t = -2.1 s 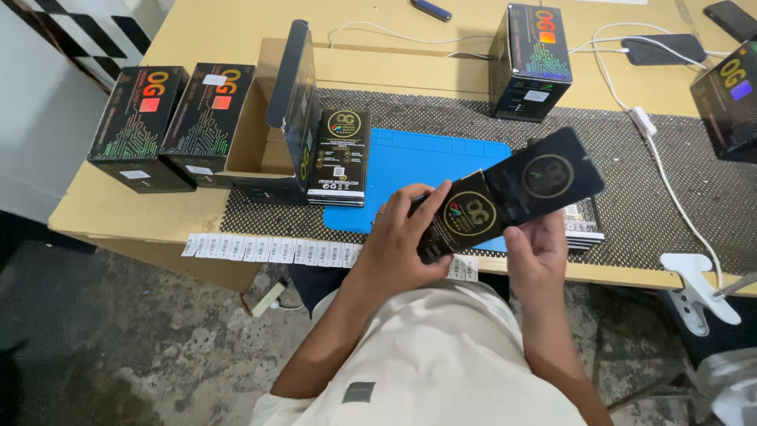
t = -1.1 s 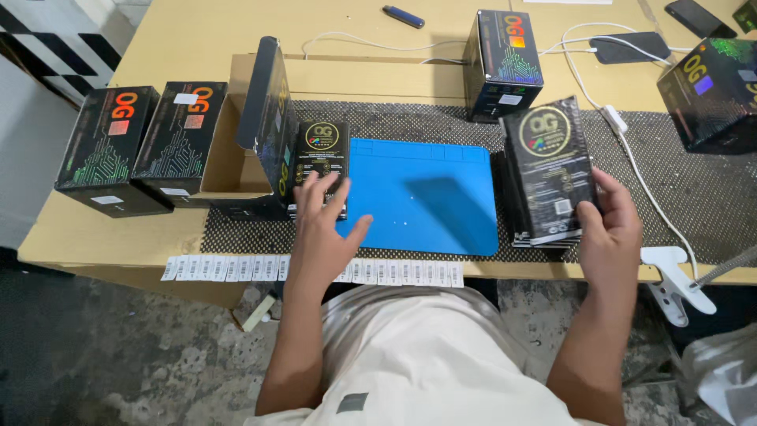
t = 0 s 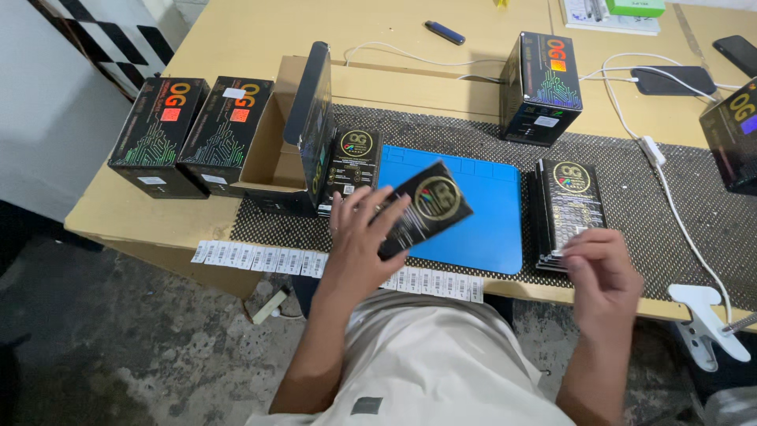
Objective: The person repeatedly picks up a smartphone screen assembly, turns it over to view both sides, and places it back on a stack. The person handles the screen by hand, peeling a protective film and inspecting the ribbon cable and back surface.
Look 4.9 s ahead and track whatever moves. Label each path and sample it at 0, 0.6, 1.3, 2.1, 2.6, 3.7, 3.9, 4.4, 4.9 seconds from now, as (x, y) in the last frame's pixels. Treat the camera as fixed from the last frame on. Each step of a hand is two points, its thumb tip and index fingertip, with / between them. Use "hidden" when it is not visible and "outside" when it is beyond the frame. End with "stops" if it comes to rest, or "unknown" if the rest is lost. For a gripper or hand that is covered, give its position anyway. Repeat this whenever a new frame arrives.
black OG bubble sleeve: (416, 208) (439, 273) (402, 202) stops
phone screen with orange ribbon cable: hidden hidden (589, 222) (508, 268) (460, 170) (424, 165) (404, 157) (457, 181) (466, 192)
left hand: (410, 257)/(407, 206) (407, 301)/(433, 262) (412, 261)/(385, 222) (467, 301)/(510, 270) (439, 272)/(465, 191) (428, 259)/(429, 181) (417, 250)/(412, 174) (450, 261)/(463, 206) (468, 295)/(473, 223)
right hand: (571, 263)/(566, 264) (485, 282)/(469, 284) (638, 261)/(625, 263) (538, 236)/(547, 257) (483, 284)/(467, 284) (441, 292)/(440, 287) (450, 317)/(441, 305) (470, 302)/(466, 285) (470, 299)/(468, 293)

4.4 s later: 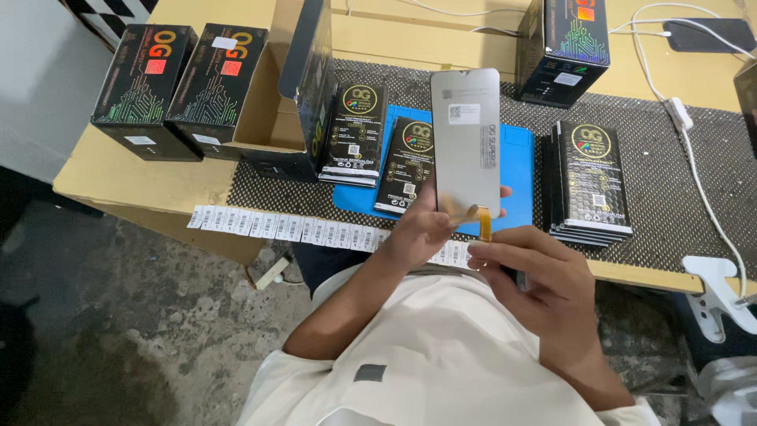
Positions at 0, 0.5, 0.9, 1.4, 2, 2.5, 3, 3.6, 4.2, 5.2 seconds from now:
phone screen with orange ribbon cable: (466, 144) (475, 157) (474, 156) (475, 156) (456, 148) (459, 150) (478, 179) (532, 249) (491, 179) (500, 195)
left hand: (455, 231)/(471, 172) (472, 267)/(480, 191) (470, 266)/(479, 191) (480, 261)/(481, 191) (470, 217)/(470, 170) (467, 219)/(451, 159) (471, 257)/(490, 191) (488, 309)/(526, 254) (466, 248)/(474, 172) (506, 282)/(519, 271)
right hand: (475, 274)/(471, 256) (475, 272)/(473, 266) (472, 274)/(472, 266) (478, 260)/(472, 256) (477, 237)/(530, 177) (467, 234)/(511, 180) (489, 283)/(467, 268) (608, 224)/(552, 181) (517, 187)/(554, 124) (507, 181)/(491, 138)

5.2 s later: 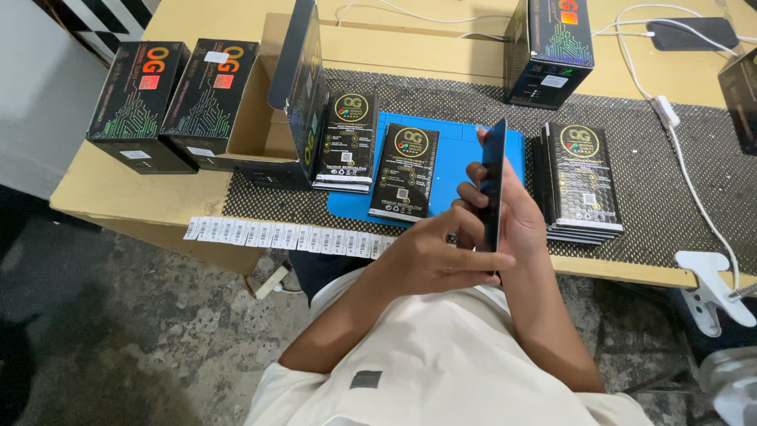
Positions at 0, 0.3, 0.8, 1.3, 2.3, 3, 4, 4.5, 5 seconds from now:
phone screen with orange ribbon cable: (492, 195) (486, 211) (476, 230) (441, 256) (435, 186) (452, 166) (423, 166) (435, 203) (434, 208)
clear printed protective film: hidden hidden hidden hidden hidden (452, 166) (438, 251) (441, 269) (432, 264)
left hand: (501, 281)/(513, 269) (498, 300)/(502, 299) (488, 286)/(489, 279) (442, 224)/(449, 212) (408, 220)/(409, 215) (424, 234)/(421, 219) (383, 232)/(384, 210) (379, 249)/(386, 233) (370, 244)/(381, 218)
right hand: (498, 181)/(481, 139) (492, 202)/(476, 142) (478, 238)/(472, 153) (445, 265)/(440, 182) (540, 169)/(501, 141) (521, 145)/(525, 147) (518, 246)/(513, 253) (523, 256)/(516, 261) (516, 271)/(511, 273)

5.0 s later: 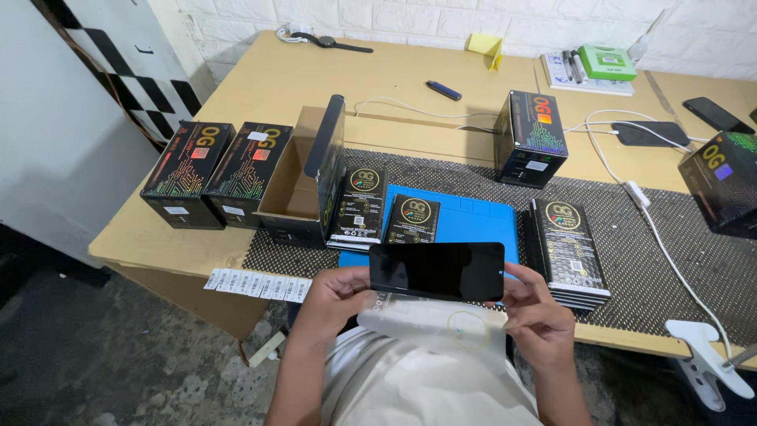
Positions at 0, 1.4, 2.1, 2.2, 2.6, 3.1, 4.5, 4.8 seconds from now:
phone screen with orange ribbon cable: (436, 271) (439, 267) (446, 282) (443, 282) (449, 293) (456, 302) (453, 317) (444, 295)
clear printed protective film: (435, 323) (439, 267) (446, 282) (443, 282) (448, 287) (454, 285) (459, 320) (444, 295)
left hand: (378, 303)/(389, 279) (378, 295)/(387, 275) (391, 306)/(398, 271) (385, 288)/(394, 272) (389, 284)/(397, 282) (397, 294)/(402, 283) (395, 305)/(403, 294) (389, 296)/(396, 288)
right hand: (513, 331)/(508, 334) (511, 288)/(509, 277) (513, 307)/(513, 306) (510, 307)/(510, 305) (514, 295)/(513, 293) (521, 283)/(523, 286) (541, 338)/(537, 347) (559, 339)/(562, 342)

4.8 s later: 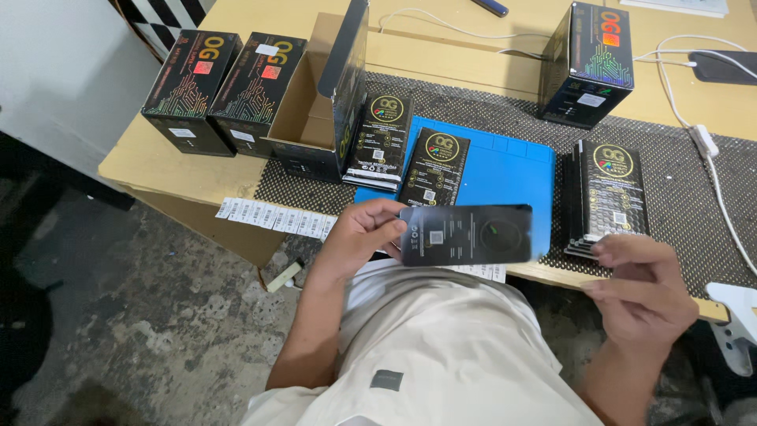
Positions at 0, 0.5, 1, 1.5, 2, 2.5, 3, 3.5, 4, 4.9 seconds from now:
phone screen with orange ribbon cable: (466, 234) (464, 182) (484, 211) (453, 196) (471, 205) (481, 213) (489, 222) (493, 207) (436, 194) (408, 190)
clear printed protective film: (466, 234) (464, 182) (484, 211) (453, 196) (471, 205) (481, 213) (489, 222) (493, 207) hidden hidden
left hand: (406, 232)/(414, 224) (435, 243)/(421, 226) (442, 268)/(426, 246) (432, 258)/(422, 226) (453, 277)/(444, 237) (459, 284)/(452, 245) (463, 289)/(460, 252) (472, 281)/(462, 213) (430, 248)/(451, 218) (406, 275)/(424, 211)
right hand: (589, 289)/(593, 292) (466, 323)/(461, 243) (523, 272)/(527, 198) (483, 279)/(471, 234) (464, 271)/(458, 258) (482, 258)/(472, 255) (485, 258)/(476, 248) (476, 249)/(475, 236) (458, 293)/(453, 241) (528, 307)/(511, 290)

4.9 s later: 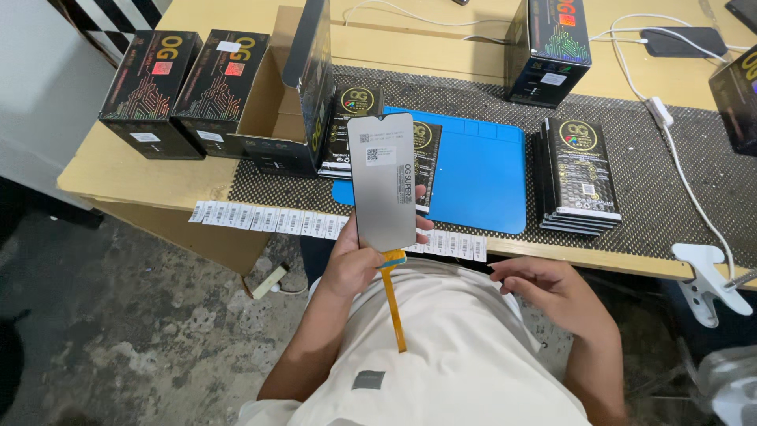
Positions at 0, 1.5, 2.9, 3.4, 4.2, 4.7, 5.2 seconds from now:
phone screen with orange ribbon cable: (383, 181) (369, 199) (304, 213) (396, 205) (388, 201) (411, 205) (416, 211)
small white barcode sticker: (479, 248) hidden hidden (403, 225) (386, 221) (398, 218) (403, 222)
left hand: (389, 266)/(401, 200) (367, 301)/(383, 214) (292, 310)/(342, 217) (404, 299)/(416, 245) (385, 279)/(416, 231) (405, 287)/(419, 220) (416, 302)/(434, 234)
right hand: (510, 287)/(493, 272) (397, 213)/(424, 258) (382, 163)/(359, 147) (388, 233)/(401, 212) (376, 237)/(397, 192) (402, 220)/(466, 122) (428, 221)/(532, 119)

